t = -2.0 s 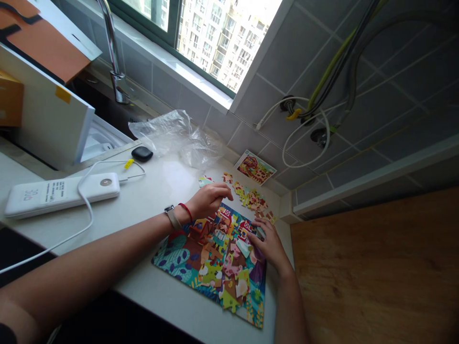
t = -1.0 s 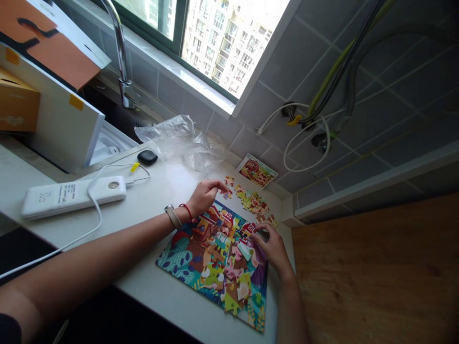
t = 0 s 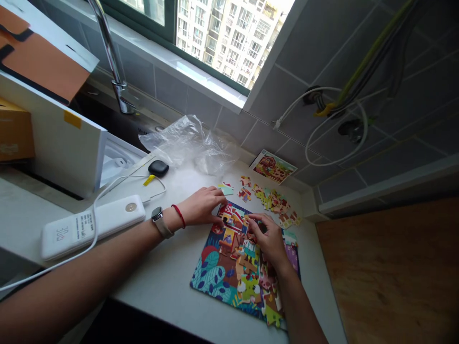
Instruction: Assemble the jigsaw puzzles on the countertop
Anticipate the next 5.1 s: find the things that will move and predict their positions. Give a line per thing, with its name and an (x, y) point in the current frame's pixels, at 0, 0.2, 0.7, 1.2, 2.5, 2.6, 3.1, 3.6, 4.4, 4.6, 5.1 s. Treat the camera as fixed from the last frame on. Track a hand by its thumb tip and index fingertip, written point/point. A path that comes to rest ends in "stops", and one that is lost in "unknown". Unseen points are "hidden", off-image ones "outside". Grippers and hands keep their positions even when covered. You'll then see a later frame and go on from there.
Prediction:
red barn-window puzzle piece: (228, 210) (224, 213) (221, 213) (223, 211) (235, 217) (237, 218) (240, 222) stops
joined puzzle section with farmer: (250, 248) (249, 257) (246, 262) (249, 263) (247, 255) (248, 256) (252, 258) stops
lime-green puzzle piece: (248, 289) (248, 289) (248, 290) (249, 289) (249, 298) (250, 299) (253, 303) stops
left hand: (221, 224)/(225, 209) (220, 227)/(222, 210) (219, 225)/(220, 214) (223, 220)/(225, 210) (240, 231)/(244, 220) (242, 232)/(246, 222) (245, 234)/(248, 229) stops
right hand: (249, 219)/(247, 218) (244, 230)/(239, 222) (237, 238)/(231, 228) (245, 234)/(237, 227) (257, 230)/(253, 225) (257, 231)/(254, 226) (261, 234)/(259, 230) stops

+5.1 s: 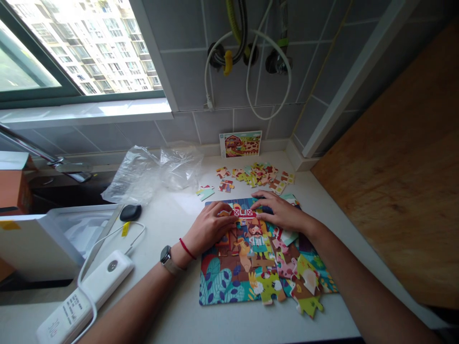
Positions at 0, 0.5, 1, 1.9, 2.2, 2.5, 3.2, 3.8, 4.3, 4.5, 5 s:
red barn-window puzzle piece: (237, 214) (238, 214) (237, 215) (237, 214) (237, 214) (237, 213) (211, 211) (207, 226) (208, 229) (208, 229) (210, 226)
left hand: (235, 224)/(240, 219) (235, 223)/(239, 216) (236, 226)/(236, 216) (235, 224)/(242, 219) (234, 223)/(242, 220) (234, 223)/(242, 219) (209, 218)/(209, 206) (206, 233)/(210, 220) (206, 238)/(214, 229) (208, 238)/(214, 230) (210, 217)/(212, 214)
right hand: (256, 215)/(251, 211) (256, 215)/(251, 212) (256, 215)/(251, 211) (256, 215)/(251, 212) (256, 215)/(251, 211) (255, 215)/(251, 211) (256, 216)/(251, 212) (242, 232)/(231, 219) (240, 245)/(229, 231) (241, 245)/(229, 232) (244, 237)/(234, 232)

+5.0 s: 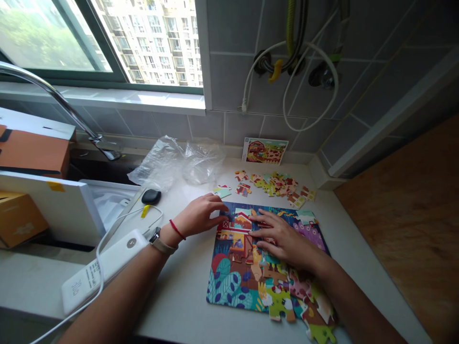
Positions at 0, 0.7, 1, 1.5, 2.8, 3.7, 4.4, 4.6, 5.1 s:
joined puzzle section with farmer: (270, 261) (268, 255) (267, 252) (272, 253) (274, 260) stops
left hand: (227, 217)/(227, 214) (229, 225)/(228, 220) (232, 227)/(229, 220) (234, 216)/(234, 216) (249, 270)/(254, 218) (250, 270)/(258, 226) (250, 268)/(260, 228) (250, 268)/(259, 228) (251, 268)/(256, 220)
right hand: (257, 244)/(247, 236) (246, 268)/(235, 233) (252, 256)/(244, 229) (265, 229)/(264, 217) (268, 241)/(262, 224) (262, 227)/(260, 222) (271, 243)/(267, 223) (278, 255)/(272, 229) (281, 264)/(280, 238)

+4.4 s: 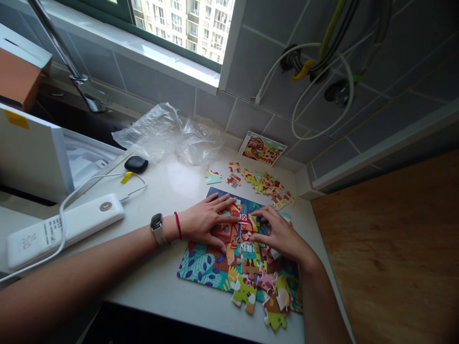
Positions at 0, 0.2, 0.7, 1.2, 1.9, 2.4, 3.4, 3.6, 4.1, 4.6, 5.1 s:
joined puzzle section with farmer: (248, 249) (247, 248) (247, 248) (245, 253) (243, 254) (243, 254) (239, 257) (240, 256) (243, 256) (246, 252) (246, 252)
left hand: (224, 253)/(242, 219) (225, 253)/(241, 219) (226, 253)/(240, 212) (226, 251)/(239, 213) (226, 252)/(240, 216) (225, 254)/(241, 220) (224, 254)/(239, 222) (224, 253)/(239, 220) (226, 251)/(241, 209) (222, 239)/(237, 194) (224, 205)/(230, 187)
right hand: (249, 234)/(249, 216) (253, 246)/(253, 222) (254, 254)/(258, 232) (242, 247)/(253, 247) (243, 245)/(252, 243) (239, 246)/(247, 242) (237, 261)/(237, 239) (238, 257)/(235, 239) (242, 282)/(242, 242) (254, 289)/(257, 258) (299, 322)/(293, 308)

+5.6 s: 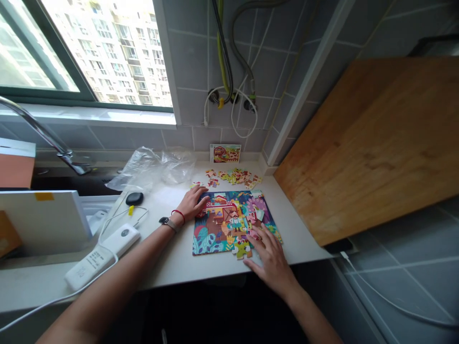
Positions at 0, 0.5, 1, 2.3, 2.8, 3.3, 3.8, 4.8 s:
lime-green puzzle piece: (242, 248) (244, 253) (269, 186) (261, 195) (263, 201) stops
left hand: (208, 196)/(209, 192) (207, 195)/(209, 193) (231, 221)/(233, 206) (275, 232)/(268, 225) (260, 207)/(262, 203) (260, 207)/(261, 202) (259, 207)/(260, 203) (260, 202)/(260, 202)
right hand: (247, 258)/(245, 237) (249, 250)/(247, 247) (273, 181)/(272, 184) (261, 189)/(263, 190) (259, 198)/(264, 196) (259, 196)/(264, 196) (260, 197)/(265, 195) (259, 190)/(267, 194)

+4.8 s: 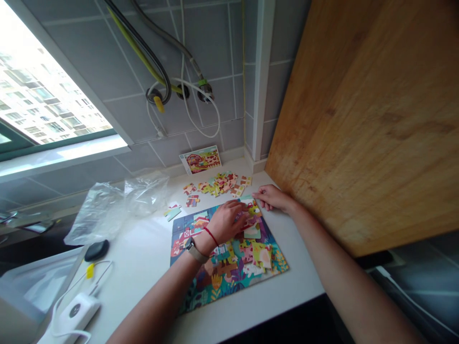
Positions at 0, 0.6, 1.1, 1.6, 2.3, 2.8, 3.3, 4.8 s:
pale mint puzzle piece: (252, 232) (254, 233) (253, 231) (239, 231) (185, 217) (206, 213) (192, 227) (193, 220)
left hand: (248, 216)/(250, 214) (245, 241)/(244, 225) (249, 241)/(249, 224) (244, 231)/(239, 229) (190, 225)/(185, 230) (171, 222)/(177, 217) (195, 245)/(197, 227) (187, 234)/(194, 230)
right hand: (247, 197)/(258, 200) (246, 187)/(257, 194) (246, 190)/(255, 195) (245, 190)/(255, 195) (201, 214)/(203, 211) (207, 207)/(211, 207) (194, 225)/(203, 223) (205, 234)/(197, 228)

